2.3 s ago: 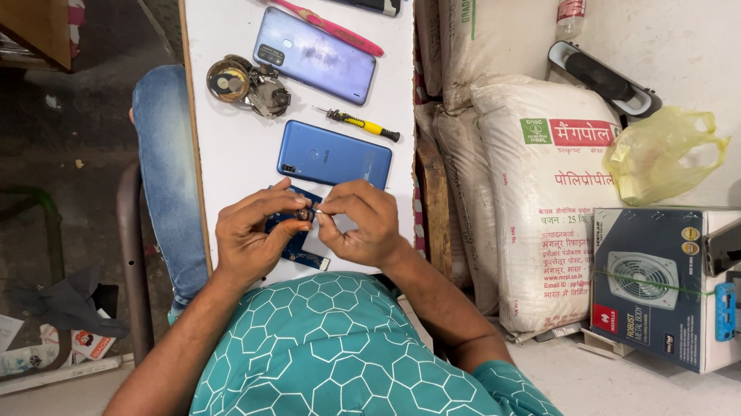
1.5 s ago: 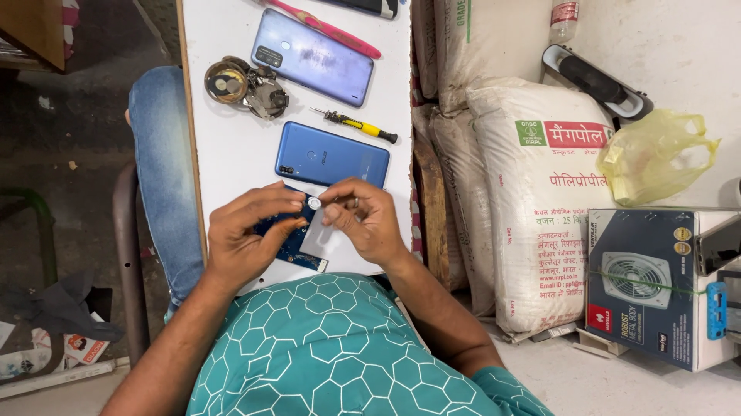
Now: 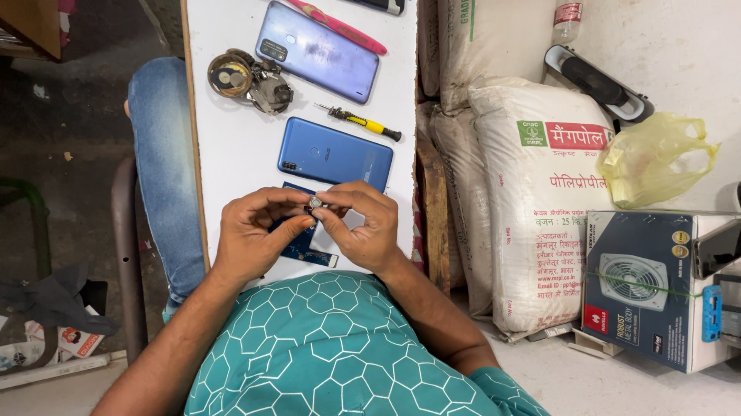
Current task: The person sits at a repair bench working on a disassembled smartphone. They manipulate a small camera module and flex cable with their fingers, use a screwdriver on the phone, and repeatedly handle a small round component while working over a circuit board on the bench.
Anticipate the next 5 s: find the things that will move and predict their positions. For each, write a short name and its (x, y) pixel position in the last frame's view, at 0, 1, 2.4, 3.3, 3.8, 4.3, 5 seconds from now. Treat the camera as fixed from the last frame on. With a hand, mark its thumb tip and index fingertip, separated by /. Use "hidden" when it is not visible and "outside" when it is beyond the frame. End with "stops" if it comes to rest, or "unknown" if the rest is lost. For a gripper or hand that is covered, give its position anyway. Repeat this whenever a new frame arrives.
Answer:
small round silver component with flex cable: (314, 203) (312, 204) (316, 203) (309, 218) (304, 220) (310, 218) (311, 210)
left hand: (309, 223)/(307, 197) (306, 211)/(309, 197) (308, 217)/(309, 200) (300, 227)/(297, 217) (298, 213)/(296, 214) (305, 210)/(309, 219) (311, 233)/(307, 205)
right hand: (315, 213)/(320, 195) (330, 202)/(319, 199) (320, 209)/(322, 199) (315, 213)/(312, 203) (310, 218)/(313, 204) (314, 227)/(316, 210) (318, 211)/(317, 197)

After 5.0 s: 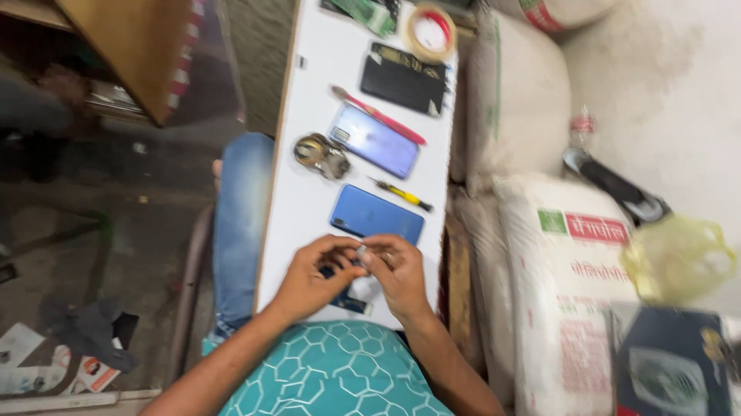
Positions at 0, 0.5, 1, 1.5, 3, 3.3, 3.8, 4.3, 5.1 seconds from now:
small round silver component with flex cable: (360, 253) (353, 259) (353, 263) (349, 260) (351, 263) (351, 265) (348, 263) (352, 269) (351, 276)
left hand: (359, 273)/(358, 248) (350, 270)/(352, 255) (349, 271)/(352, 263) (345, 267)/(348, 260) (347, 275)/(351, 258) (349, 281)/(351, 259) (346, 275)/(351, 256) (348, 278)/(354, 259) (344, 284)/(352, 265)
right hand: (366, 255)/(366, 244) (362, 260)/(357, 253) (363, 263)/(360, 253) (360, 263)/(353, 251) (356, 269)/(359, 263) stops

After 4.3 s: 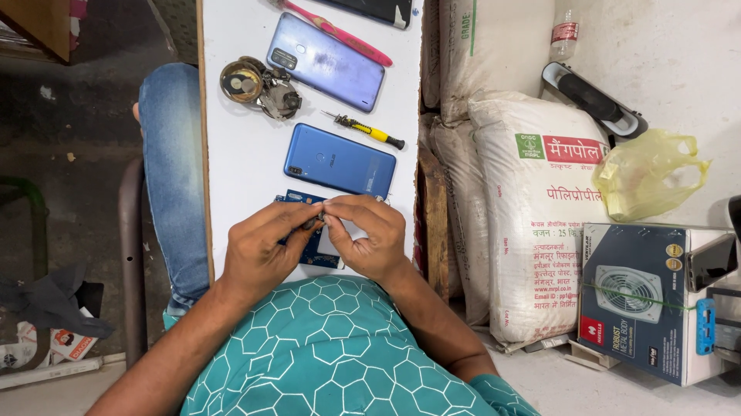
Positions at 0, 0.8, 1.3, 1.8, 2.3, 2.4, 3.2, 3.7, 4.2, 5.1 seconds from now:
left hand: (316, 224)/(320, 203) (313, 231)/(319, 209) (308, 220)/(315, 200) (306, 222)/(313, 206) (308, 224)/(314, 208) (310, 227)/(315, 207) (311, 221)/(316, 207) (314, 221)/(317, 210) (315, 229)/(318, 214) (314, 230)/(309, 219)
right hand: (326, 217)/(327, 207) (325, 215)/(328, 208) (331, 212)/(328, 204) (325, 225)/(330, 207) (325, 227)/(327, 208) (326, 224)/(328, 207) (325, 223)/(325, 211) (326, 221)/(327, 207) (325, 225)/(331, 222) (330, 220)/(331, 220)

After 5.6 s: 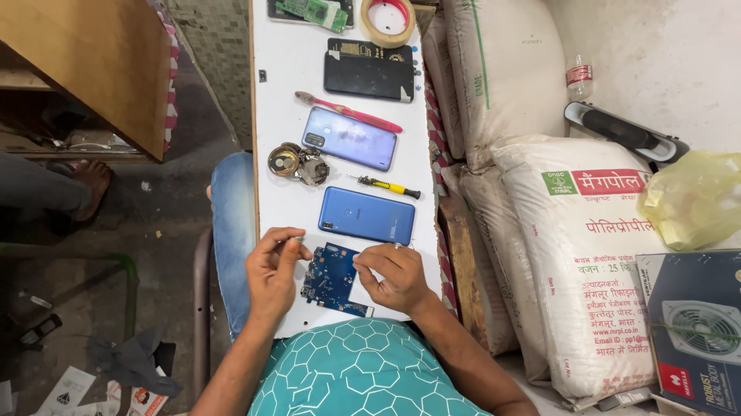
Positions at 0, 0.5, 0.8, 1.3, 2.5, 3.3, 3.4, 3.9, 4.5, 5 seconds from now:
small round silver component with flex cable: (298, 239) (295, 235) (302, 238) (308, 236) (302, 240) (299, 243) (300, 243) (301, 245) (312, 248) (313, 247)
small silver metal disc: hidden hidden hidden hidden (268, 166) (349, 215) (350, 219) (344, 223) (304, 175) hidden
left hand: (298, 241)/(304, 234) (293, 239)/(298, 233) (302, 241)/(305, 236) (310, 241)/(310, 231) (306, 245)/(304, 233) (306, 247)/(301, 236) (305, 249)/(300, 237) (307, 253)/(301, 240) (318, 256)/(316, 243) (318, 258)/(317, 244)
right hand: (356, 263)/(358, 262) (385, 253)/(386, 246) (379, 256)/(382, 251) (377, 255)/(380, 251) (284, 160)/(277, 159) (353, 212)/(357, 216) (350, 218)/(358, 224) (343, 223)/(347, 221) (308, 179)/(303, 169) (320, 150)/(319, 142)

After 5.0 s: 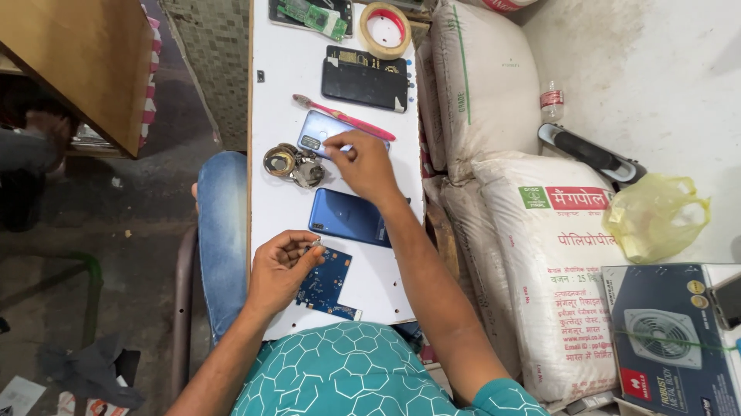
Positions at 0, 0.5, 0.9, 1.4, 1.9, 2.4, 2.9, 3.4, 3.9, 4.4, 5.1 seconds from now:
small round silver component with flex cable: (315, 243) (317, 244) (317, 245) (317, 246) (316, 245) (316, 245) (318, 244) (319, 243) (320, 242) (321, 242) (315, 226)
left hand: (320, 253)/(319, 240) (322, 254)/(321, 241) (322, 256)/(320, 243) (322, 256)/(319, 243) (322, 256)/(320, 244) (323, 256)/(321, 243) (324, 255)/(321, 243) (325, 254)/(323, 242) (325, 252)/(323, 241) (325, 252)/(324, 241) (317, 233)/(317, 223)
right hand: (327, 150)/(326, 143) (317, 161)/(313, 157) (310, 165)/(313, 161) (311, 157)/(314, 158) (306, 165)/(307, 157) (311, 159)/(310, 159) (316, 149)/(321, 153) (316, 162)/(305, 155) (320, 166)/(313, 162) (317, 169)/(322, 167) (349, 166)/(337, 164)

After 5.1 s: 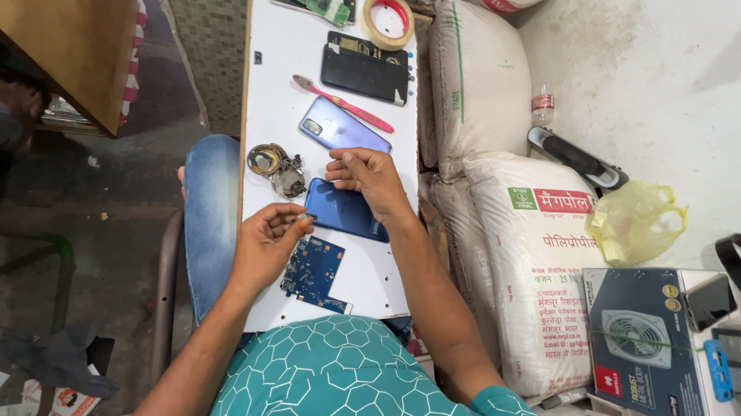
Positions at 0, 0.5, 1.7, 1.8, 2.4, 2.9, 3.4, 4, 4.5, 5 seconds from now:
small round silver component with flex cable: (306, 216) (298, 192) (325, 227) stops
left hand: (308, 223)/(307, 213) (300, 196)/(300, 189) (322, 234)/(323, 220) (322, 235)/(323, 220) (326, 238)/(326, 224) (327, 241)/(328, 224) (327, 238)/(330, 226) (322, 235)/(327, 223) (320, 235)/(327, 225) (326, 237)/(326, 224)
right hand: (343, 156)/(331, 154) (357, 183)/(348, 162) (341, 229)/(339, 222) (339, 231)/(337, 224) (336, 234)/(335, 228) (339, 233)/(336, 228) (338, 235)/(337, 228) (335, 229)/(336, 218) (332, 226)/(332, 226) (332, 227)/(332, 224)

